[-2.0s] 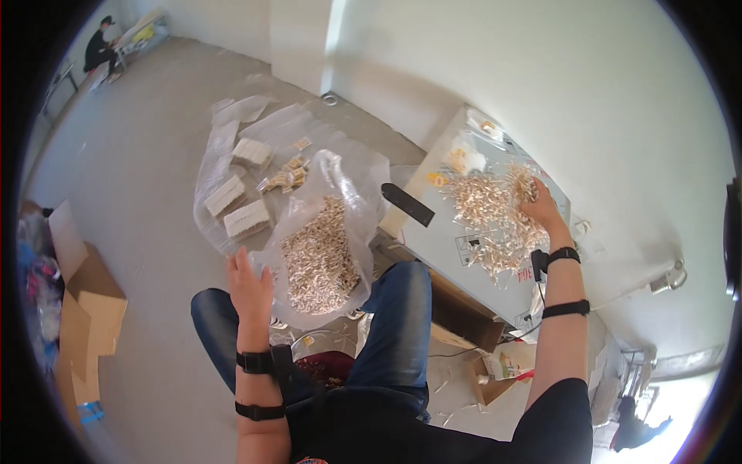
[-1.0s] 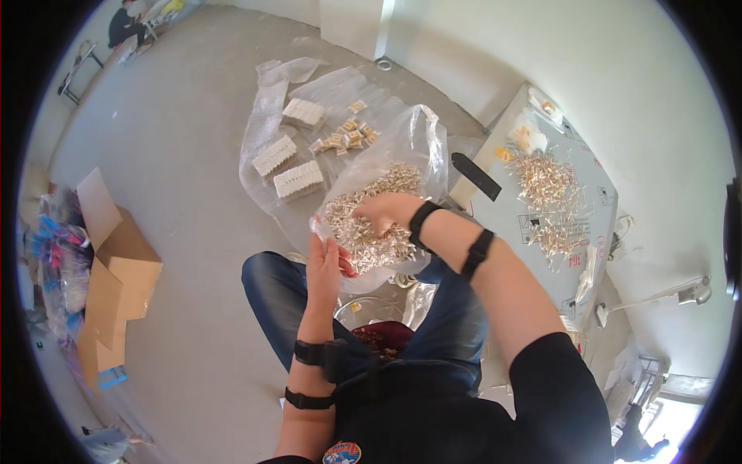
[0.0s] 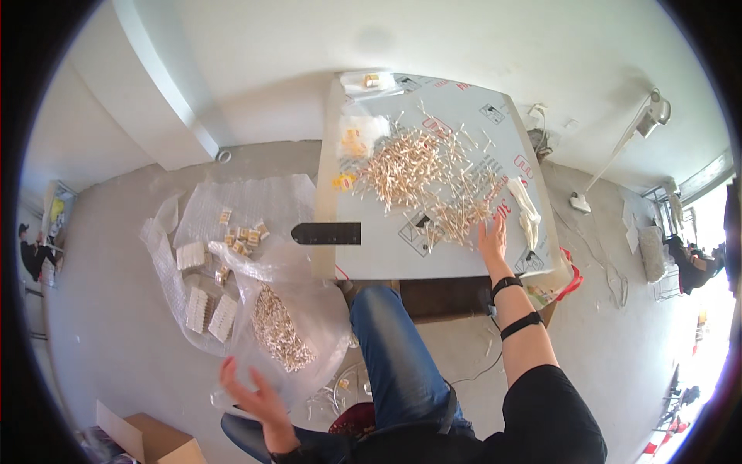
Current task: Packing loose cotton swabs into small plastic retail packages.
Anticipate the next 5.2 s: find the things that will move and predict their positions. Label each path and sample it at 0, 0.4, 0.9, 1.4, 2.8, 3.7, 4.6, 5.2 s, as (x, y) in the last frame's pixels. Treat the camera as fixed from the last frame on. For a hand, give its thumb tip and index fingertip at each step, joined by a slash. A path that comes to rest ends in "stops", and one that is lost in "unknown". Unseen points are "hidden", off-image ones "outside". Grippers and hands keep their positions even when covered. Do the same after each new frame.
pile of loose cotton swabs: (423, 176) (431, 163) (428, 162) (429, 168) (429, 209) (428, 201) (434, 211) (428, 196)
left hand: (249, 369)/(232, 362) (366, 253)/(361, 237) (377, 204)/(366, 188) (396, 209)/(380, 192) (402, 215)/(383, 194) (400, 214)/(383, 196) stops
right hand: (479, 225)/(496, 214) (376, 191)/(371, 177) (388, 197)/(384, 184) (382, 172)/(380, 164) (424, 124)/(423, 115) (416, 169)/(409, 166) (474, 142)/(481, 132) (438, 183)/(438, 168)

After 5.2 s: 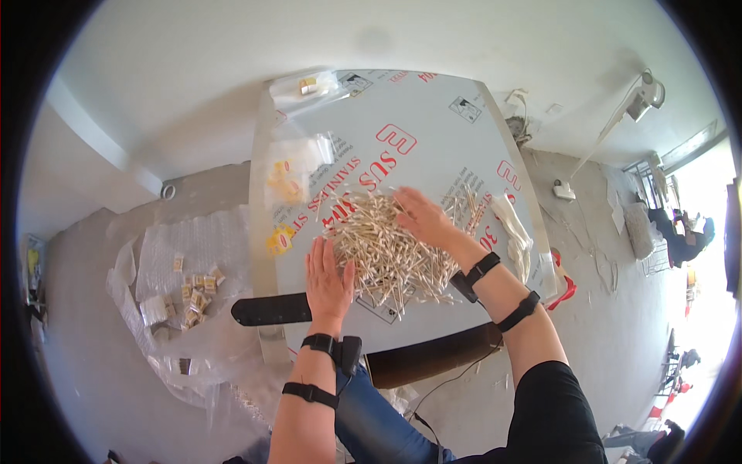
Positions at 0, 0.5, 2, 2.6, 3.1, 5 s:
pile of loose cotton swabs: (388, 249) (372, 242) (362, 189) (383, 167) (378, 151) (385, 233)
left hand: (352, 263)/(328, 241) (354, 268)/(326, 239) (369, 209)/(357, 197) (386, 190)/(376, 172) (386, 183)/(374, 161) (258, 376)/(239, 364)
right hand: (402, 213)/(400, 192) (385, 235)/(396, 197) (372, 199)/(367, 189) (397, 176)/(390, 163) (398, 164)/(388, 149) (347, 327)/(363, 298)

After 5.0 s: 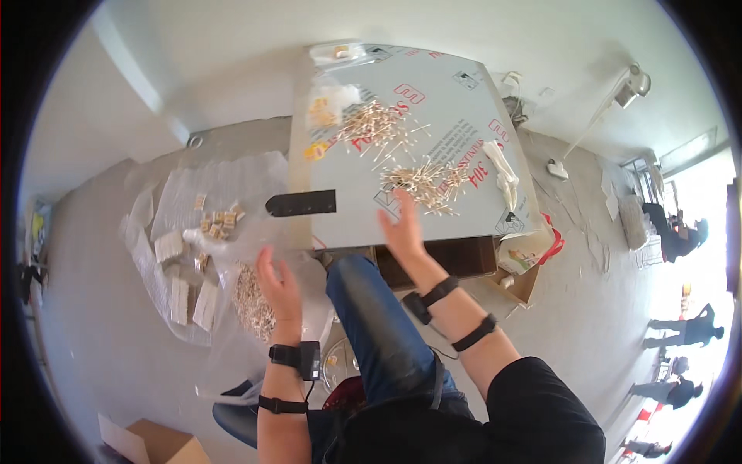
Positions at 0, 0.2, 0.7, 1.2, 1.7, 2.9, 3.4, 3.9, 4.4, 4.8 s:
pile of loose cotton swabs: (400, 157) (400, 157) (386, 147) (375, 140) (403, 171) (406, 161) (403, 153) (402, 143) (379, 136) (308, 173)
left hand: (281, 264)/(266, 250) (352, 226)/(338, 203) (367, 155)/(353, 136) (372, 145)/(357, 132) (384, 159)/(373, 145) (401, 192)/(396, 144) (389, 171)/(394, 152) (387, 157)/(386, 140) (376, 151)/(369, 141) (314, 196)/(308, 193)
right hand: (366, 221)/(381, 197) (426, 225)/(454, 187) (413, 187)/(424, 150) (363, 125)/(362, 112) (407, 156)/(403, 139) (412, 187)/(415, 144) (412, 171)/(407, 147) (418, 147)/(411, 137) (442, 143)/(436, 132) (438, 141)/(435, 126)

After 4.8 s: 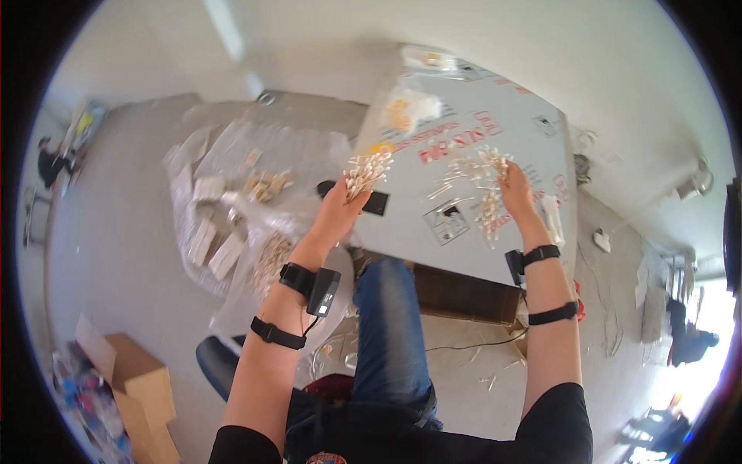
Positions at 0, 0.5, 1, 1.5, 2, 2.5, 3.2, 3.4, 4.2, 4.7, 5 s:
pile of loose cotton swabs: (366, 171) (274, 283) hidden hidden hidden hidden hidden hidden hidden hidden hidden
small bunch of cotton swabs: (470, 197) (470, 197) (470, 197) (470, 197) (469, 165) (452, 152) (452, 188) (457, 189) (459, 172) (473, 188) (463, 192)
left hand: (365, 194)/(360, 189) (284, 291)/(273, 291) (251, 294)/(235, 285) (350, 254)/(337, 225) (445, 228)/(441, 182) (450, 178)/(440, 141) (440, 207)/(436, 182) (448, 203)/(439, 182) (450, 175)/(453, 172) (461, 177)/(458, 167) (318, 244)/(313, 231)
right hand: (499, 178)/(501, 162) (324, 230)/(313, 221) (285, 288)/(277, 261) (463, 246)/(496, 224) (466, 193)/(496, 174) (451, 158)/(456, 140) (457, 202)/(459, 188) (457, 204)/(466, 190) (449, 182)/(448, 177) (473, 186)/(466, 183) (469, 182)/(459, 179)

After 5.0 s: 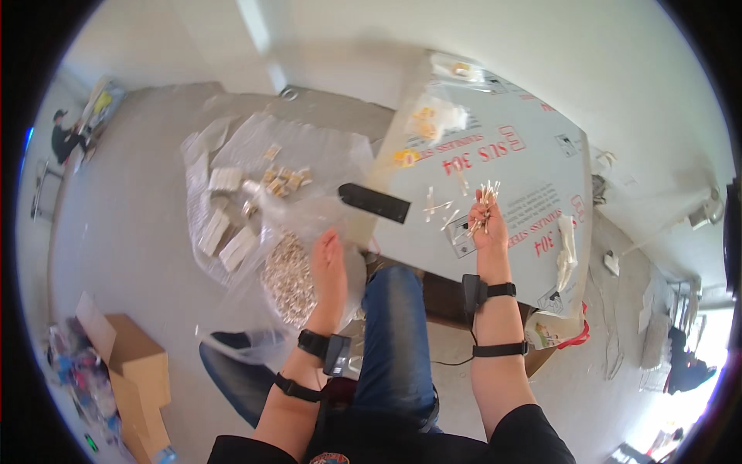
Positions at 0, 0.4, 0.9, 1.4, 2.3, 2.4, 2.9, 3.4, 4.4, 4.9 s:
small bunch of cotton swabs: (486, 205) (296, 265) hidden hidden hidden hidden hidden hidden hidden hidden
left hand: (336, 245)/(332, 232) (272, 312)/(257, 304) (285, 296)/(276, 284) (423, 224)/(414, 209) (443, 228)/(439, 223) (442, 228)/(438, 223) (438, 228)/(438, 225) (342, 228)/(343, 235) (284, 297)/(278, 287) (312, 269)/(311, 269)
right hand: (491, 195)/(481, 192) (298, 261)/(293, 259) (384, 233)/(386, 226) (471, 188)/(485, 188) (473, 202)/(476, 199) (472, 207)/(475, 204) (462, 207)/(465, 203) (483, 207)/(481, 207) (401, 220)/(404, 214) (477, 215)/(478, 204)

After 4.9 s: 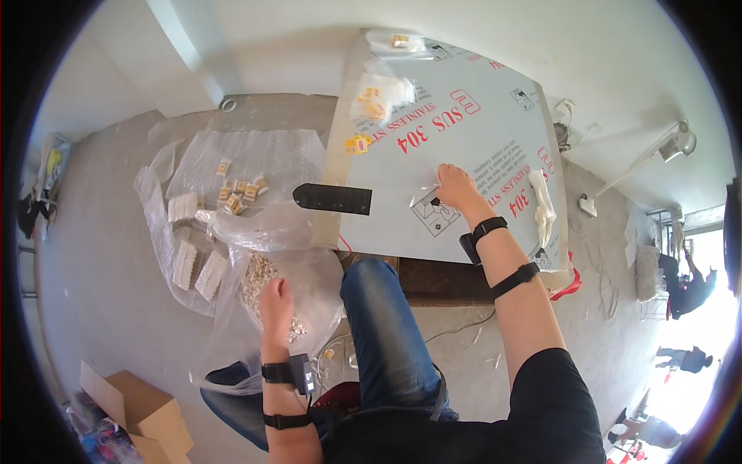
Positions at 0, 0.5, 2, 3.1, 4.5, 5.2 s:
white cloth: (543, 208) (543, 208) (538, 201) (548, 155) (399, 178) (549, 213)
left hand: (287, 283)/(286, 283) (415, 204)/(407, 202) (369, 242)/(364, 218) (358, 199)/(347, 171) (361, 190)/(350, 168) (361, 201)/(349, 180)
right hand: (442, 188)/(441, 177) (450, 202)/(452, 192) (524, 233)/(528, 227) (542, 159)/(552, 156) (408, 197)/(398, 177) (543, 229)/(548, 218)

